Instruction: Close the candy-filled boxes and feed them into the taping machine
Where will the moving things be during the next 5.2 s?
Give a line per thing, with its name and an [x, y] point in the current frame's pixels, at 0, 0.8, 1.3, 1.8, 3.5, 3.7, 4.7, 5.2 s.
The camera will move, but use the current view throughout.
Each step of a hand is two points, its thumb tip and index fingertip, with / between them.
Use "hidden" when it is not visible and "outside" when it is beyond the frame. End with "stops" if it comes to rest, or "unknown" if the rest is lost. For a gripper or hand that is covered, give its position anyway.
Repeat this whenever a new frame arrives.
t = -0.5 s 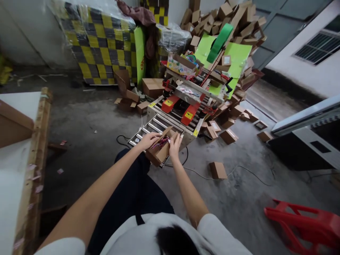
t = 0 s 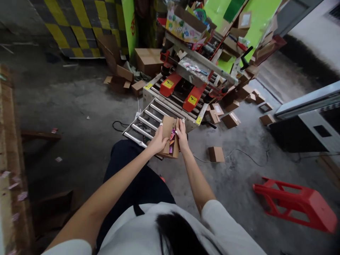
left hand: [168, 138]/[164, 124] [167, 127]/[168, 126] [167, 128]/[169, 125] unknown
right hand: [177, 128]/[179, 119] [161, 144]/[161, 142] [165, 134]/[164, 131] [170, 134]/[166, 133] [123, 140]/[121, 136] [31, 197]/[14, 190] outside outside/[24, 128]

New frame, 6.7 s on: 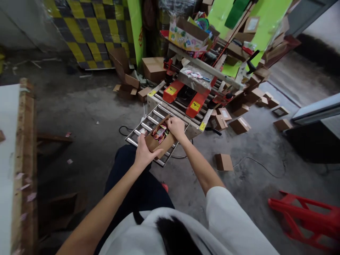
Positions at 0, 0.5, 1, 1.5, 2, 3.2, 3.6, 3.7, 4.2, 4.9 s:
brown cardboard candy box: [160, 137] [161, 138] [162, 141] [162, 136] [177, 105] hidden hidden hidden hidden hidden
brown cardboard candy box: outside outside outside outside outside outside outside [6, 171] [158, 141] [162, 139]
left hand: [161, 150]/[144, 132] [161, 150]/[147, 140] [155, 129]/[157, 126] [156, 135]/[159, 129] [65, 161]/[55, 154] unknown
right hand: [168, 119]/[168, 122] [158, 137]/[160, 130] [162, 132]/[160, 129] [151, 154]/[156, 137] [167, 108]/[172, 95] outside outside [47, 189]/[33, 144] [184, 133]/[184, 135] [171, 140]/[170, 141]

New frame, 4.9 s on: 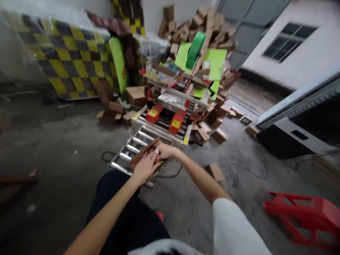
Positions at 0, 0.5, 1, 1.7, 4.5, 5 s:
left hand: [158, 163]/[157, 152] [158, 163]/[156, 155] [141, 156]/[141, 146] [142, 160]/[146, 162] unknown
right hand: [158, 158]/[157, 159] [167, 143]/[166, 143] [156, 143]/[157, 143] [152, 155]/[154, 153] unknown

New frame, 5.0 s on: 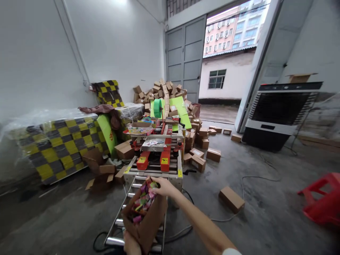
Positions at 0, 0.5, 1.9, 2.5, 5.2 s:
brown cardboard candy box: [144, 214] [152, 203] [156, 207] [156, 165] hidden
brown cardboard candy box: hidden outside outside outside [152, 205]
left hand: [137, 225]/[135, 209] [153, 211]/[149, 201] [147, 221]/[150, 212] [120, 234]/[122, 228] [135, 226]/[132, 219]
right hand: [151, 193]/[150, 178] [158, 208]/[155, 202] [148, 213]/[152, 198] [147, 170]/[152, 162] [166, 188]/[163, 183]

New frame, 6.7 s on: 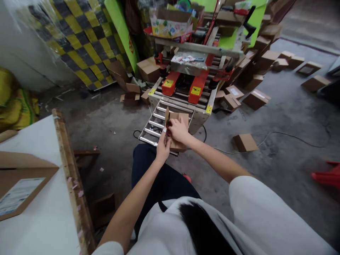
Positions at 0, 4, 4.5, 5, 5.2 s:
brown cardboard candy box: [22, 184] hidden [89, 156] [171, 131] [172, 129]

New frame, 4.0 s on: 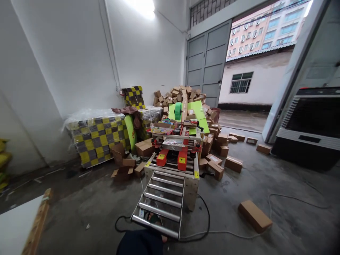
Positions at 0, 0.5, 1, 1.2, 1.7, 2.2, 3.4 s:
brown cardboard candy box: hidden [95, 226] [169, 195] [169, 193] [166, 199] [166, 198] [170, 195]

